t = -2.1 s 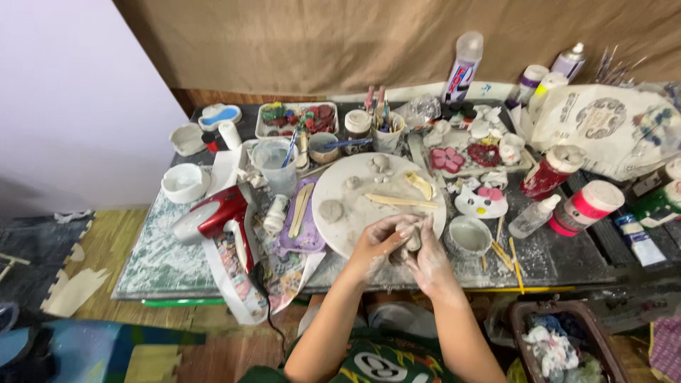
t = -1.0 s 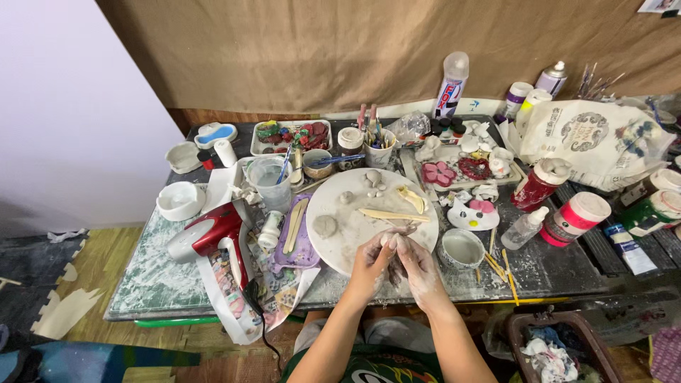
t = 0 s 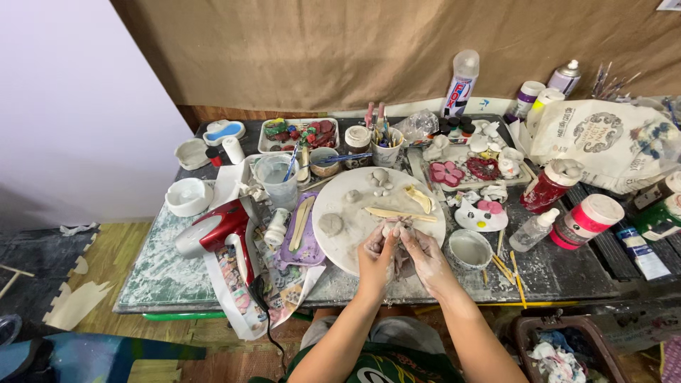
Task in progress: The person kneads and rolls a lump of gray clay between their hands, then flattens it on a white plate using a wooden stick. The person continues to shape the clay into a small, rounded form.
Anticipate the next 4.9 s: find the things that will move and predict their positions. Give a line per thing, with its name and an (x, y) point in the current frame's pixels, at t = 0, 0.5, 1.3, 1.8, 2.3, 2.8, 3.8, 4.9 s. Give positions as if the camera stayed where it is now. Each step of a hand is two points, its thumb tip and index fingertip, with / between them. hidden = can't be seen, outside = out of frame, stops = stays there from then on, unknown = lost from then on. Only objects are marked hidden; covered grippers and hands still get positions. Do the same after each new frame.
lump of gray clay: (392, 230) (392, 233) (398, 238) (394, 245) (392, 247) (392, 243) (394, 243) (385, 240)
left hand: (396, 231)/(400, 222) (380, 231)/(392, 220) (395, 241)/(396, 213) (396, 251)/(386, 257) (392, 254)/(392, 257) (388, 243)/(386, 254) (406, 243)/(408, 239) (377, 230)/(379, 208)
right hand: (405, 234)/(390, 230) (399, 237)/(390, 237) (408, 233)/(398, 241) (407, 239)/(398, 252) (404, 235)/(411, 253) (408, 230)/(383, 225) (422, 222)/(377, 218) (407, 241)/(391, 214)

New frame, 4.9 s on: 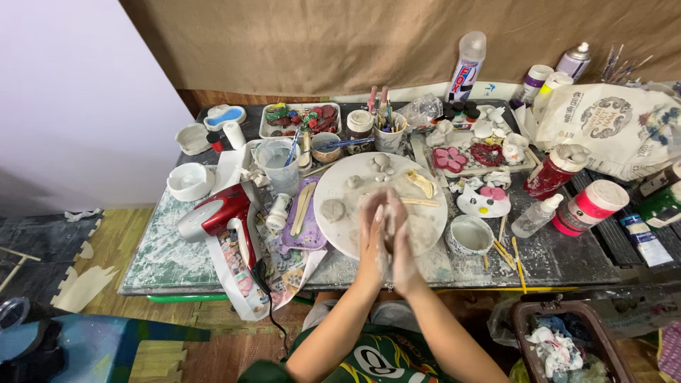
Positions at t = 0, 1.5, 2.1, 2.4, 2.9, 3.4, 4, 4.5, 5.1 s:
lump of gray clay: (387, 226) (381, 240) (397, 240) (397, 241) (391, 233) (381, 227) (383, 224) (407, 235) (400, 235)
left hand: (378, 216)/(381, 194) (354, 216)/(382, 203) (405, 248)/(410, 227) (402, 241)/(411, 227) (395, 233)/(401, 211) (378, 224)/(387, 207) (379, 221)/(390, 204) (395, 233)/(411, 212) (398, 231)/(413, 223)
right hand: (409, 226)/(393, 200) (399, 235)/(389, 234) (403, 240)/(388, 243) (406, 244)/(396, 234) (404, 234)/(388, 233) (411, 232)/(407, 215) (412, 239)/(405, 220) (404, 236)/(394, 237) (405, 250)/(403, 233)

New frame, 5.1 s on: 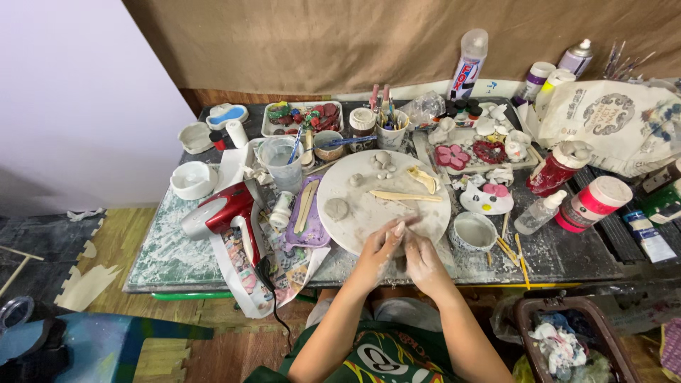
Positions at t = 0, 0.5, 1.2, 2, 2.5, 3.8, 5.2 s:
lump of gray clay: (402, 232) (390, 237) (389, 236) (388, 234) (395, 233) (397, 233) (392, 235)
left hand: (401, 228)/(416, 220) (389, 225)/(406, 222) (377, 216)/(404, 215) (367, 213)/(400, 213) (375, 222)/(405, 205) (380, 232)/(409, 225) (374, 221)/(400, 214)
right hand: (407, 248)/(405, 230) (405, 235)/(393, 232) (402, 225)/(385, 234) (403, 216)/(384, 228) (407, 214)/(399, 236) (404, 218)/(389, 225) (386, 258)/(391, 216)

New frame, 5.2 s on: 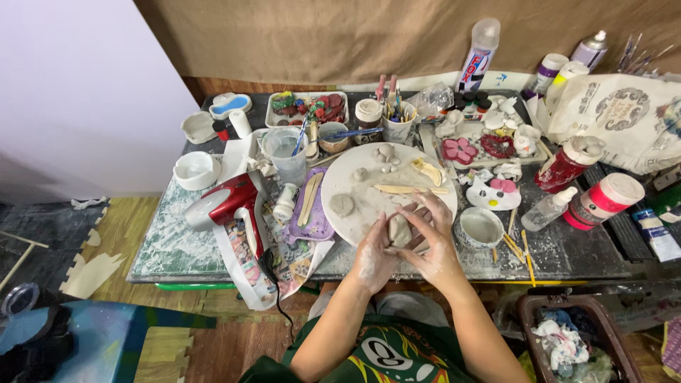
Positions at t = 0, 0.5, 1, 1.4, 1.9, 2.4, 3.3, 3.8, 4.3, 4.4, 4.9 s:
lump of gray clay: (399, 230) (401, 231) (398, 230) (396, 231) (388, 224) (402, 233) (412, 231) stops
left hand: (380, 215)/(407, 208) (388, 220)/(408, 214) (397, 228)/(409, 231) (394, 234)/(407, 233) (386, 221)/(395, 206) (397, 222)/(408, 213) (401, 228)/(388, 241) (404, 223)/(394, 238) (401, 234)/(394, 241) stops
right hand: (393, 252)/(399, 210) (398, 250)/(399, 216) (401, 244)/(394, 211) (399, 251)/(391, 217) (396, 245)/(414, 209) (401, 243)/(390, 237) (412, 238)/(399, 236) (417, 235)/(405, 226) (411, 237)/(402, 233) (408, 238)/(400, 231) (414, 236)/(403, 230)

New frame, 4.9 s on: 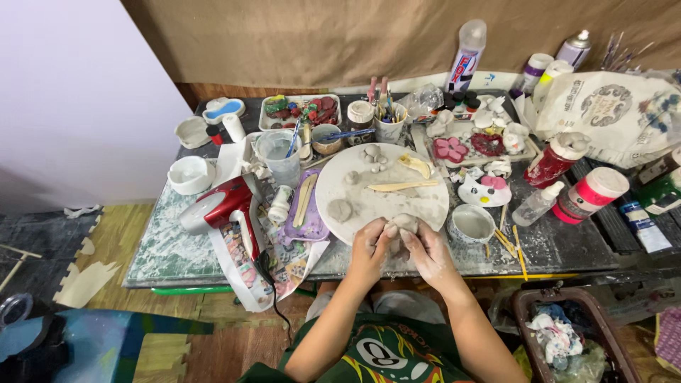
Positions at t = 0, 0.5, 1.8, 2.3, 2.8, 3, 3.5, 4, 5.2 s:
lump of gray clay: (403, 226) (406, 230) (402, 227) (405, 226) (413, 225) (406, 231) (396, 225) (388, 226) (403, 224)
left hand: (392, 229)/(389, 238) (390, 230)/(389, 236) (403, 225)/(408, 215) (394, 218)/(410, 207) (408, 223)/(422, 214) (402, 215)/(419, 209) (389, 210)/(405, 211) (368, 210)/(393, 210) (389, 225)/(401, 209)
right hand: (405, 232)/(394, 226) (402, 239)/(396, 228) (413, 226)/(398, 228) (414, 218)/(397, 222) (413, 227)/(401, 225) (417, 222)/(398, 224) (402, 232)/(396, 232) (387, 240)/(389, 222) (394, 236)/(405, 215)

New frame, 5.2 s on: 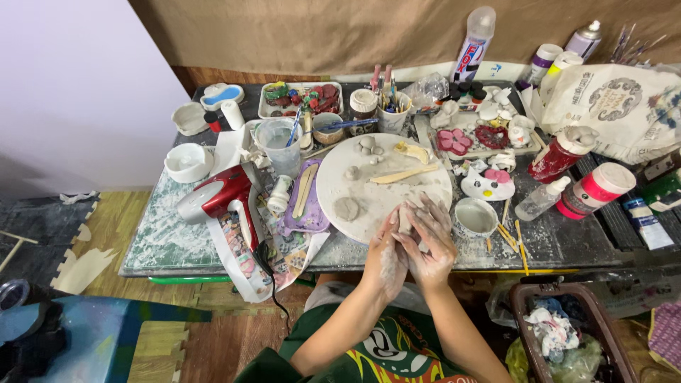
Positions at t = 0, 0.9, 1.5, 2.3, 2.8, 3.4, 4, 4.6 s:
lump of gray clay: (405, 221) (409, 225) hidden hidden hidden hidden (403, 238) (397, 254)
left hand: (391, 222)/(404, 207) (394, 218)/(406, 205) (359, 203)/(370, 173) (412, 259)/(433, 226) (412, 254)/(419, 195) (402, 253)/(434, 209) (369, 234)/(407, 195) (346, 199)/(377, 178)
right hand: (397, 233)/(409, 213) (435, 214)/(430, 187) (381, 233)/(371, 190) (440, 205)/(397, 192) (422, 202)/(398, 206) (411, 231)/(390, 224) (412, 215)/(392, 207) (418, 193)/(387, 198)

